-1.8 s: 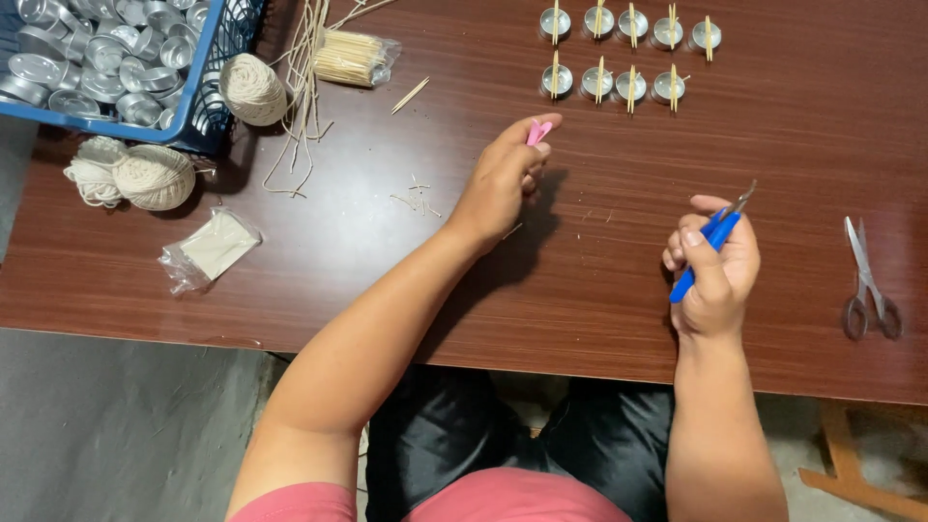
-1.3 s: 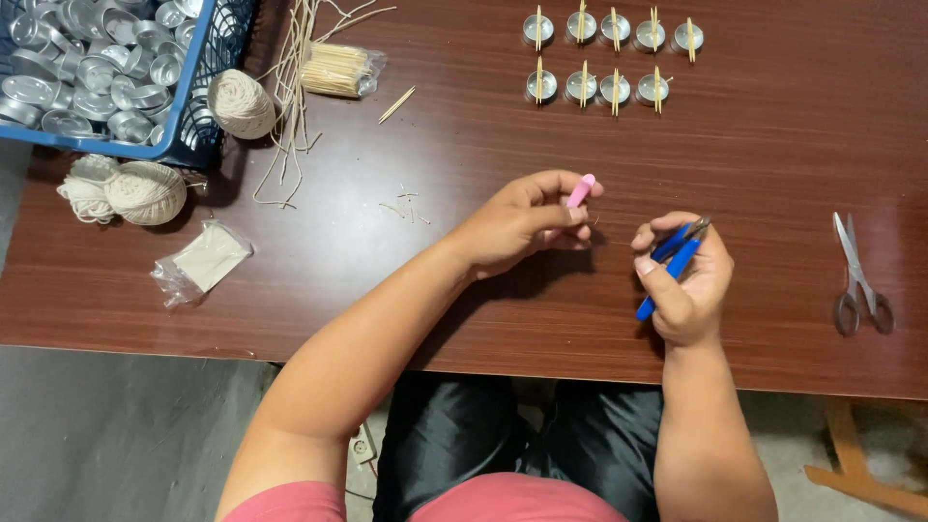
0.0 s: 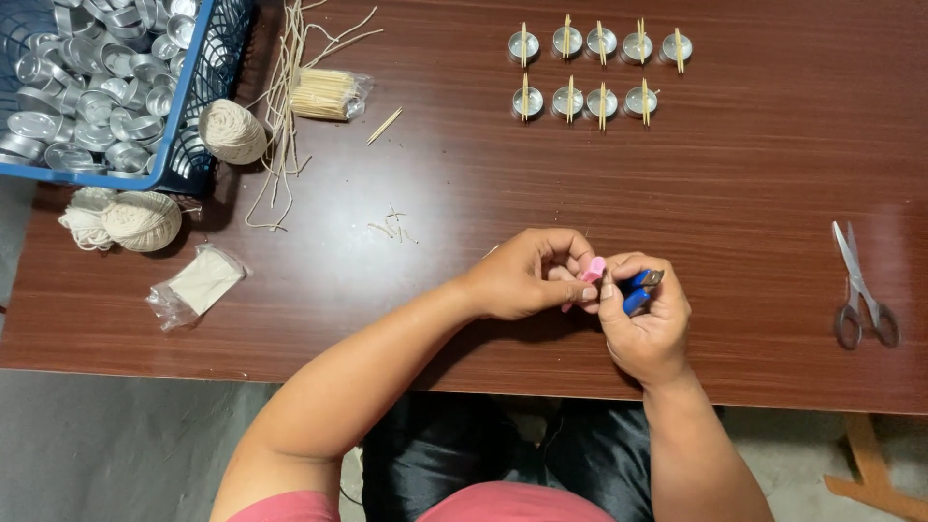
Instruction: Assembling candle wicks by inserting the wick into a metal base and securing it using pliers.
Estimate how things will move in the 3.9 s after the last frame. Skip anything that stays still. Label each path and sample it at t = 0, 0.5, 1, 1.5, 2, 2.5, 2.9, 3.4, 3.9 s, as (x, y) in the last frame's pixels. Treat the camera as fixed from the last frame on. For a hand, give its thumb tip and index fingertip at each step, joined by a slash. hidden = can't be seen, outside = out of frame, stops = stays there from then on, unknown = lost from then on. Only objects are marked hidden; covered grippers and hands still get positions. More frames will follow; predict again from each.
pink plastic clip: (592, 271) (583, 269) (579, 262) (579, 257) (581, 246) (582, 249) (584, 249) (582, 249) (544, 235)
blue-handled pliers: (642, 287) (645, 292) (661, 285) (665, 277) (616, 306) (609, 307) (606, 304) (606, 301) (598, 299)
left hand: (596, 295)/(597, 277) (592, 296)/(586, 276) (595, 289)/(587, 268) (591, 268)/(595, 255) (589, 260)/(589, 233) (590, 267)/(592, 240) (591, 262)/(590, 238) (589, 260)/(589, 238) (552, 211)/(560, 206)
right hand: (602, 279)/(615, 276) (609, 278)/(625, 283) (624, 272)/(640, 276) (635, 262)/(653, 255) (598, 318)/(575, 287) (590, 317)/(569, 294) (582, 309)/(569, 299) stops

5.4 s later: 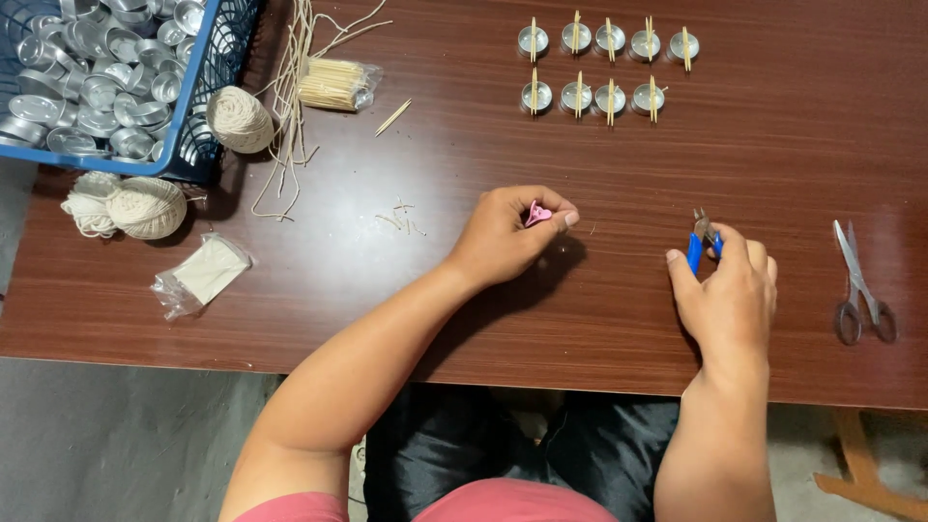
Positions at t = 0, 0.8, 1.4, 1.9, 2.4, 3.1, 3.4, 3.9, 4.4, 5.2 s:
pink plastic clip: (538, 216) (534, 198) (567, 223) (579, 224) (606, 255) (596, 254) (601, 262) (596, 252) (588, 247) (557, 179)
left hand: (575, 217)/(572, 224) (538, 195)/(566, 182) (572, 229)/(594, 203) (582, 239)/(600, 213) (604, 278)/(627, 245) (606, 277)/(605, 259) (609, 275)/(610, 275) (605, 278)/(605, 261) (604, 273)/(597, 256) (566, 202)/(566, 199)
right hand: (675, 256)/(712, 230) (693, 240)/(725, 212) (671, 251)/(698, 224) (672, 243)/(686, 218) (593, 274)/(586, 255) (608, 271)/(611, 274) (610, 270)/(610, 275) (614, 272)/(617, 278) (622, 270)/(625, 275) (662, 286)/(719, 244)

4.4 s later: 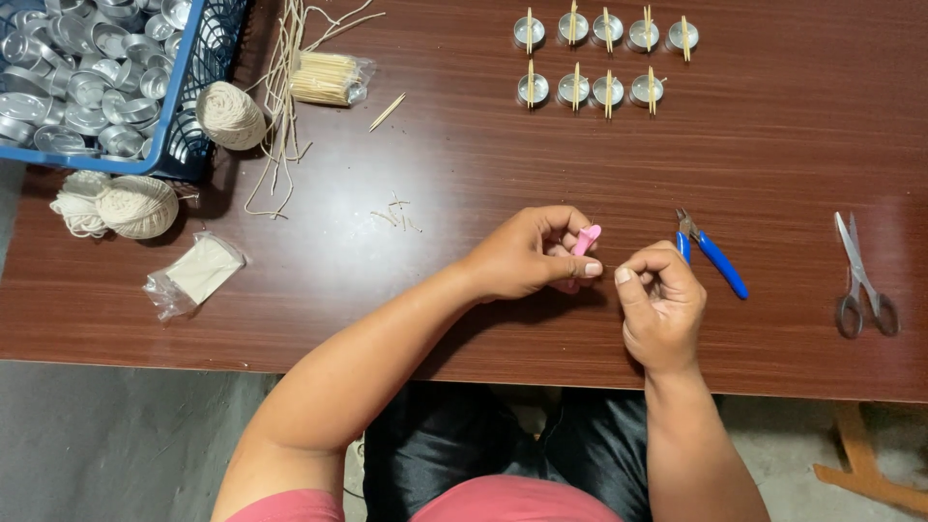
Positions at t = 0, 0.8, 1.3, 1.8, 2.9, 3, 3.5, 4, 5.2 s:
pink plastic clip: (584, 244) (552, 174) (561, 184) (580, 207) (587, 217) (588, 217) (580, 226) (586, 233) (599, 269)
blue-handled pliers: (699, 255) (690, 251) (673, 263) (610, 298) (602, 291) (603, 289) (619, 298) (624, 295) (638, 287)
left hand: (601, 270)/(593, 253) (561, 199)/(561, 195) (566, 209)/(570, 200) (585, 231)/(582, 213) (592, 243)/(589, 225) (589, 244)/(587, 227) (579, 249)/(580, 240) (586, 261)/(586, 248) (598, 304)/(598, 279)
right hand: (619, 267)/(622, 271) (659, 281)/(717, 239) (662, 290)/(673, 251) (594, 321)/(577, 282) (586, 303)/(572, 281) (585, 303)/(574, 280) (612, 311)/(584, 287) (625, 306)/(587, 286) (596, 287)/(620, 269)

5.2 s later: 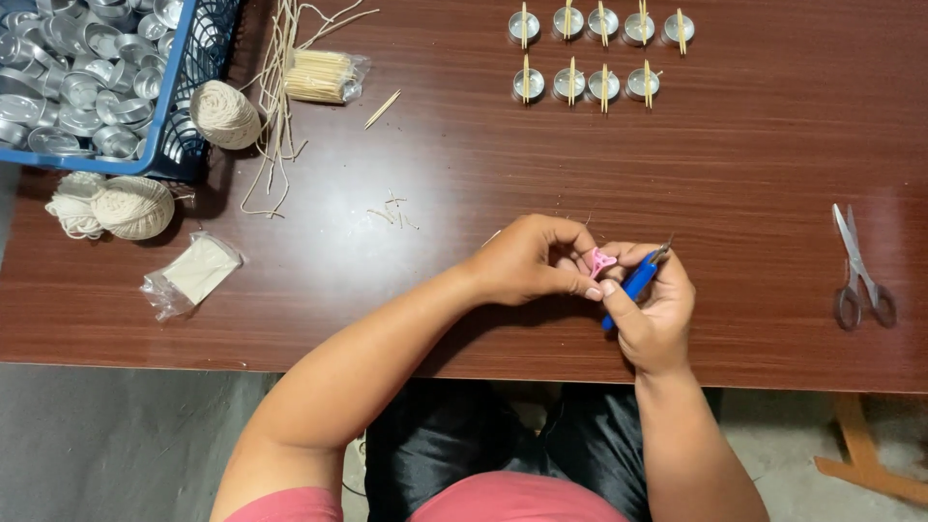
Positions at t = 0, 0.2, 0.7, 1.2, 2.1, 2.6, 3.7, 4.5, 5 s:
pink plastic clip: (599, 262) (600, 258) (606, 269) (603, 268) (595, 271) (596, 270) (593, 245) (582, 217) (589, 229)
blue-handled pliers: (638, 280) (636, 278) (637, 278) (644, 279) (647, 280) (648, 281) (660, 277) (631, 279) (602, 289)
left hand: (599, 297)/(598, 273) (599, 291)/(596, 263) (603, 300)/(604, 267) (602, 291)/(612, 257) (600, 285)/(602, 268) (600, 282)/(607, 266) (595, 267)/(593, 261) (588, 231)/(591, 207) (601, 250)/(602, 223)
right hand: (596, 280)/(620, 262) (594, 277)/(617, 259) (599, 279)/(626, 261) (598, 275)/(633, 267) (600, 271)/(635, 274) (602, 271)/(634, 274) (619, 262)/(652, 269) (603, 292)/(605, 243) (583, 301)/(574, 279)

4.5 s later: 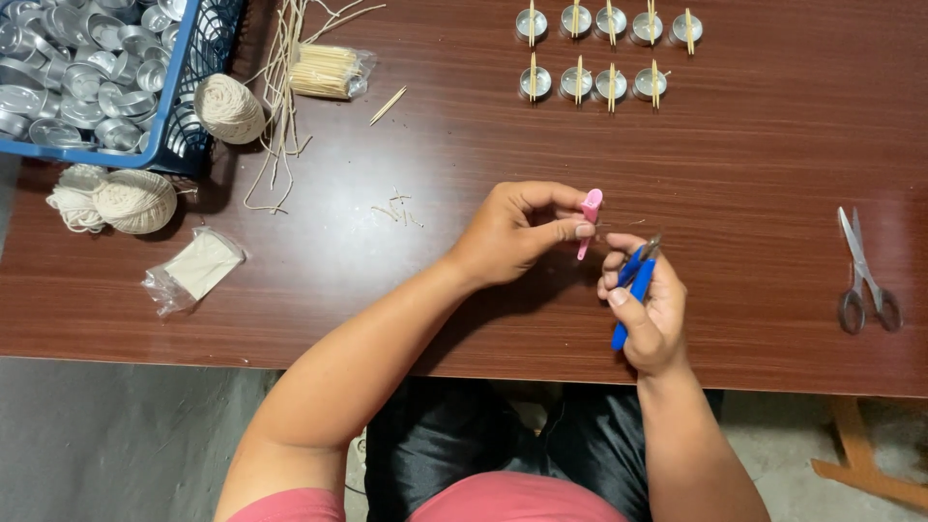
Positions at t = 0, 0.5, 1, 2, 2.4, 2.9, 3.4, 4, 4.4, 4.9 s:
pink plastic clip: (589, 218) (596, 230) (594, 229) (553, 211) (559, 233) (556, 236) (556, 231) (516, 161) (512, 145) (598, 209)
blue-handled pliers: (637, 280) (608, 290) (606, 285) (600, 294) (606, 297) (612, 291) (625, 289) (706, 274) (729, 208) (822, 196)
left hand: (595, 231)/(598, 208) (608, 250)/(609, 224) (600, 236)/(600, 211) (570, 245)/(590, 211) (594, 242)/(604, 237) (580, 259)/(607, 231) (581, 237)/(585, 230) (531, 179)/(539, 136) (509, 157)/(527, 121) (585, 224)/(589, 177)
right hand: (609, 293)/(610, 243) (588, 302)/(580, 280) (584, 294)/(584, 295) (577, 308)/(571, 272) (585, 310)/(575, 277) (597, 305)/(579, 277) (607, 302)/(585, 267) (686, 270)/(686, 227) (700, 218)/(744, 175) (650, 236)/(675, 174)

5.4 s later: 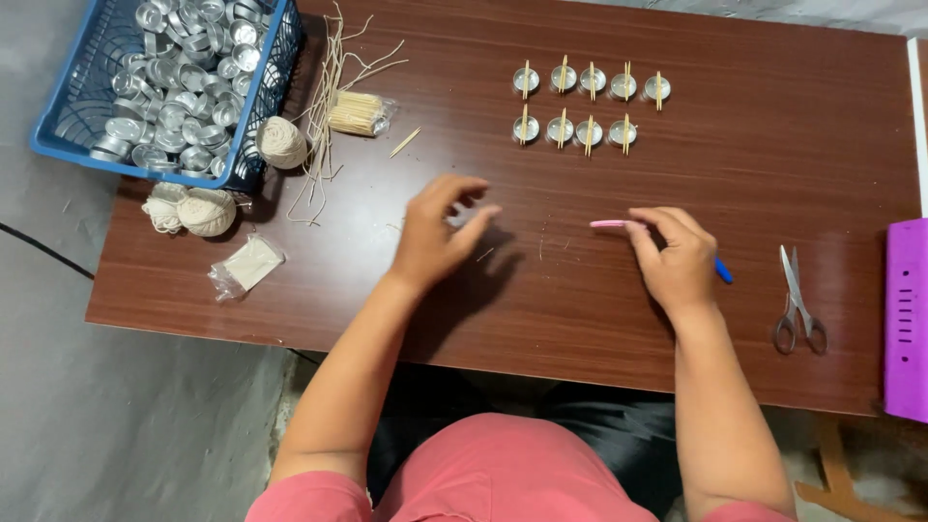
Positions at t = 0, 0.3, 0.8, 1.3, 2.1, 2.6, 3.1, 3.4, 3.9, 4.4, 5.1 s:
pink plastic clip: (615, 223) (643, 221) stops
pair of wooden toothpicks: (405, 142) (405, 142) (405, 142) (415, 152) (523, 195) (510, 216) (510, 215) (530, 240) (542, 240) stops
short piece of wick: (486, 254) (486, 254) (486, 254) (479, 254) (570, 216) (612, 207) (585, 213) (556, 224) (553, 227) hidden hidden
left hand: (495, 211)/(489, 187) (417, 227)/(417, 212) (403, 158)/(400, 145) (397, 152)/(395, 154) (518, 212)/(528, 188) (506, 226)/(513, 216) (504, 221)/(509, 218) (528, 244)/(533, 240) (541, 254)/(547, 252) (541, 253)/(548, 252) (539, 255)/(543, 258)
right hand: (630, 224)/(630, 213) (648, 227)/(650, 218) (522, 263)/(517, 253) (490, 245)/(498, 257) (574, 222)/(569, 204) (615, 209)/(609, 204) (590, 216)/(585, 213) (565, 225)/(558, 221) (562, 226)/(554, 224) (558, 232)/(548, 229) (546, 245)/(547, 226)

